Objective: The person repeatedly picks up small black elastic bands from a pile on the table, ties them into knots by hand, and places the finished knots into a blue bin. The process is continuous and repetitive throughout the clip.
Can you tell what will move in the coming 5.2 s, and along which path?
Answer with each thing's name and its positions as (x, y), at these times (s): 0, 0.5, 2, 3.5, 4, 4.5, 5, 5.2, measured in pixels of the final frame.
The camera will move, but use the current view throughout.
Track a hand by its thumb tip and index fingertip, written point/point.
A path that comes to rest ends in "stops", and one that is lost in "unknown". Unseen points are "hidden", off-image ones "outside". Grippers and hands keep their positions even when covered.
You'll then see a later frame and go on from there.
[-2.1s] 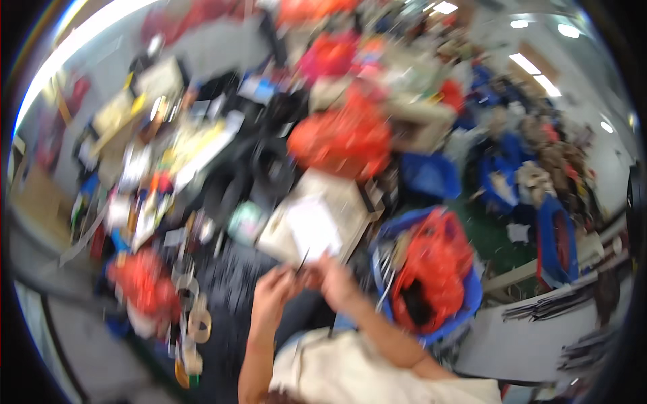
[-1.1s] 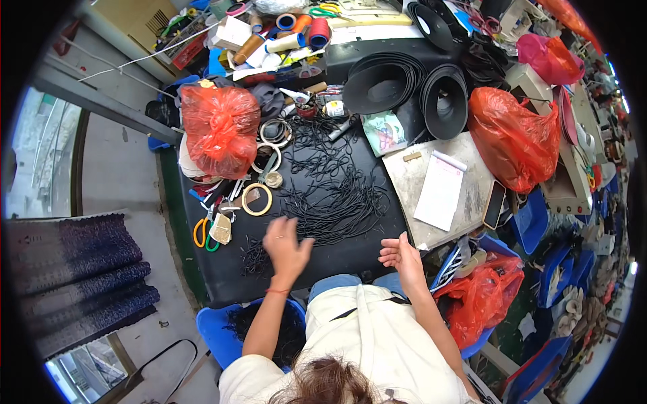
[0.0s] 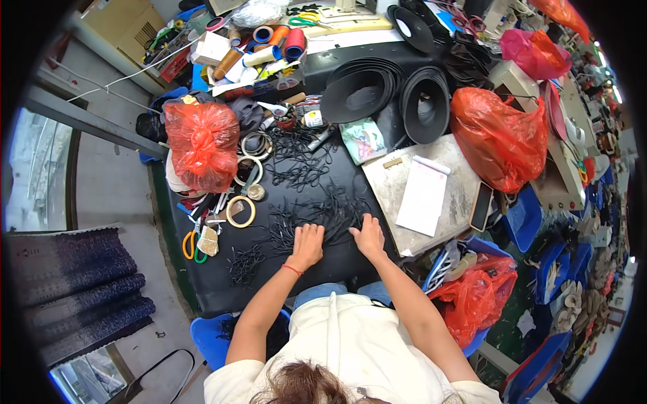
bundle of black elastic cords: (326, 217) (327, 219) (318, 222) (388, 161) (402, 194) stops
pile of knotted black cords: (300, 164) (300, 164) (300, 164) (302, 167) (280, 178) stops
black elastic cord: hidden hidden hidden hidden hidden (406, 224) (424, 267) (437, 270)
left hand: (318, 245)/(319, 232) (307, 216)/(308, 204) (301, 266)/(283, 254) (353, 195)/(348, 175) (287, 228)/(286, 214) (397, 230)/(398, 223) (409, 268)/(410, 271) (414, 278)/(415, 279)
right hand: (355, 227)/(367, 218) (361, 228)/(366, 220) (332, 251)/(330, 243) (415, 173)/(409, 162) (408, 230)/(411, 202) (414, 226)/(413, 218) (446, 265)/(447, 260) (457, 265)/(462, 265)

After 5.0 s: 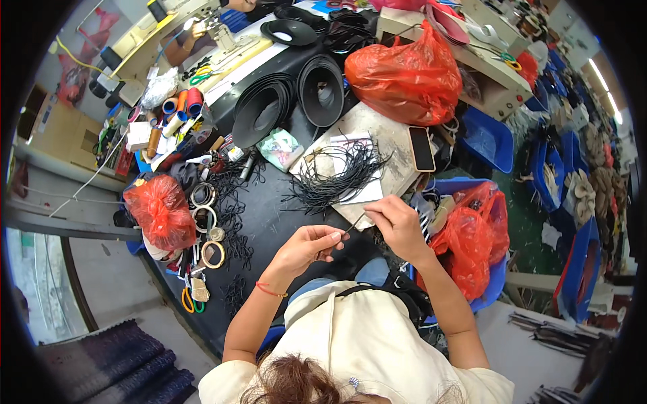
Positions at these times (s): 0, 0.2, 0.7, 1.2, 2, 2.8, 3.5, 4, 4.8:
black elastic cord: (353, 225) (363, 222) (334, 219) (321, 222) (340, 224) (315, 222) (334, 241) (330, 240) (320, 232)
left hand: (338, 233)/(345, 236) (344, 240)/(351, 240) (330, 222)/(338, 222) (321, 227)/(329, 228) (330, 240)/(338, 222) (312, 231)/(311, 222) (330, 251)/(330, 242) (328, 249)/(329, 248) (319, 237)/(323, 237)
right hand: (372, 213)/(370, 208) (381, 208)/(385, 205) (343, 229)/(342, 223) (339, 234)/(333, 227) (351, 225)/(349, 221) (319, 228)/(324, 226) (327, 220)/(331, 224) (329, 227)/(340, 242) (328, 231)/(328, 233)

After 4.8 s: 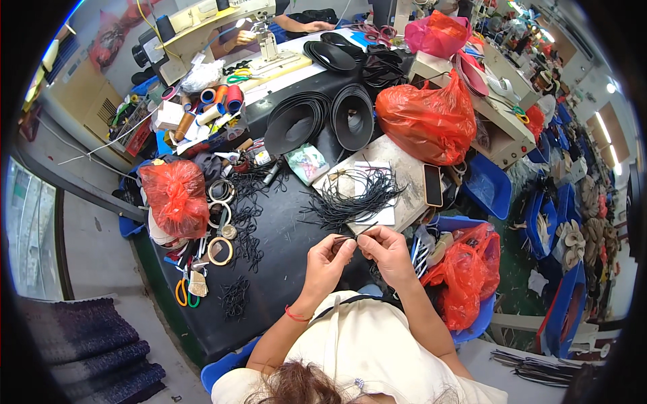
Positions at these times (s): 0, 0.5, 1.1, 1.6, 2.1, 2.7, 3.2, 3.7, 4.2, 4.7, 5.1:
black elastic cord: (354, 238) (351, 237) (355, 231) (360, 242) (361, 233) (365, 247) (362, 237) (353, 224) (339, 230) (280, 258) (280, 258)
left hand: (353, 242)/(355, 244) (347, 239)/(351, 243) (351, 235)/(359, 240) (357, 247)/(364, 251) (351, 235)/(356, 232) (364, 254)/(362, 249) (350, 240)/(356, 234) (349, 229)/(350, 227) (333, 232)/(333, 232) (310, 234)/(302, 223) (350, 201)/(353, 201)
right hand: (362, 238)/(360, 240) (360, 245)/(354, 240) (367, 226)/(362, 227) (367, 228)/(361, 235) (374, 226)/(365, 228) (366, 234)/(368, 237) (372, 234)/(366, 236) (359, 231)/(354, 229) (348, 233)/(343, 230) (351, 211)/(351, 208) (362, 197)/(360, 189)

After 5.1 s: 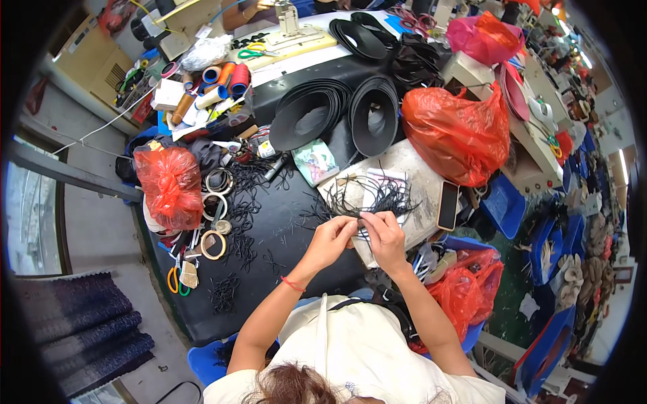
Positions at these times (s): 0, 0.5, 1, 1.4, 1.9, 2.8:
black elastic cord: (360, 219) (370, 239) (346, 243) (344, 246) (319, 240) hidden
white notepad: (386, 199) (386, 199) (386, 199) (386, 199) (386, 199) (415, 163)
left hand: (353, 224)/(358, 222) (350, 255)/(356, 255) (346, 249)/(348, 244) (333, 242)/(337, 244) (314, 243)/(316, 244) (359, 222)/(357, 210)
right hand: (368, 223)/(367, 214) (387, 229)/(390, 223) (354, 249)/(353, 241) (356, 250)/(356, 244) (379, 240)/(381, 237) (428, 213)/(430, 201)

